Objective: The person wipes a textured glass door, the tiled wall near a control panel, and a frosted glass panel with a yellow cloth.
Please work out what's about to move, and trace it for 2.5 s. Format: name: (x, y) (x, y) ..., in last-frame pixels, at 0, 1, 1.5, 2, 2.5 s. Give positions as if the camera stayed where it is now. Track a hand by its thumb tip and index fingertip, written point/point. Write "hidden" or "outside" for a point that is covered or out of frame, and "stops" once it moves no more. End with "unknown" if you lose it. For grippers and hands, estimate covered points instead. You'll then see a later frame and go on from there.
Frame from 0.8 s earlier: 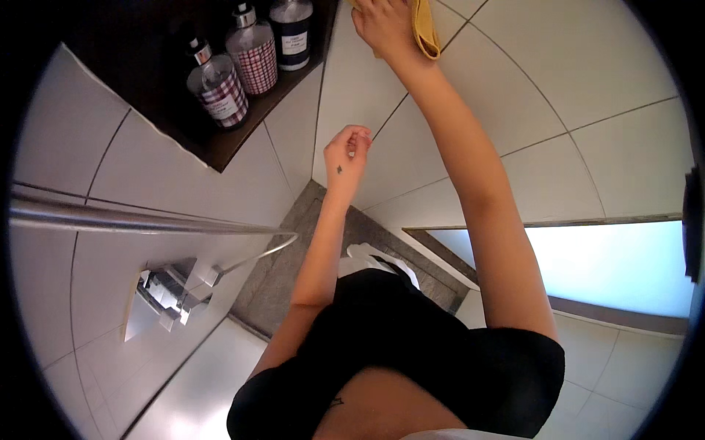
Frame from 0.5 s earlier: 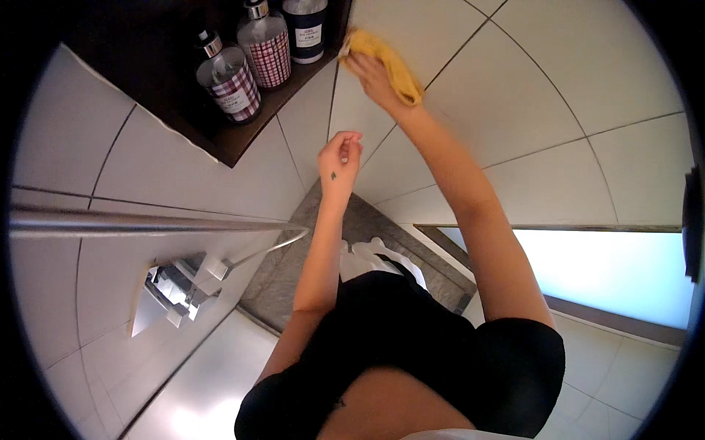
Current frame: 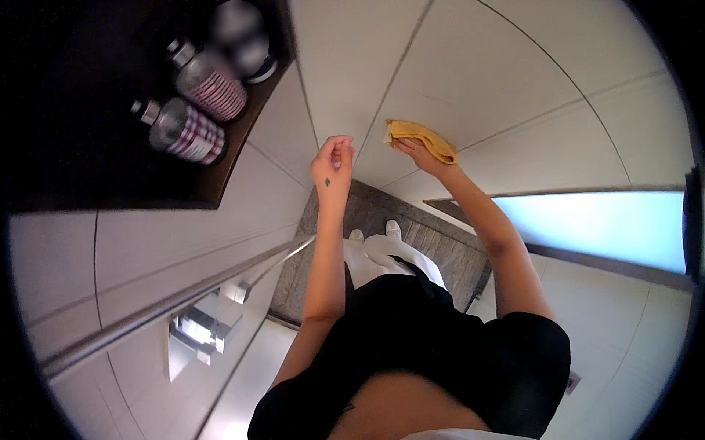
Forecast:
yellow cloth: (421, 137) (495, 155) (557, 141) (604, 147) (549, 153)
left hand: (347, 142)/(349, 140) (461, 115)/(432, 63) (485, 126)/(462, 72) (514, 142)/(523, 98) (505, 141)/(526, 99)
right hand: (407, 148)/(391, 138) (474, 155)/(469, 139) (538, 139)/(549, 118) (586, 133)/(615, 121) (527, 142)/(549, 133)

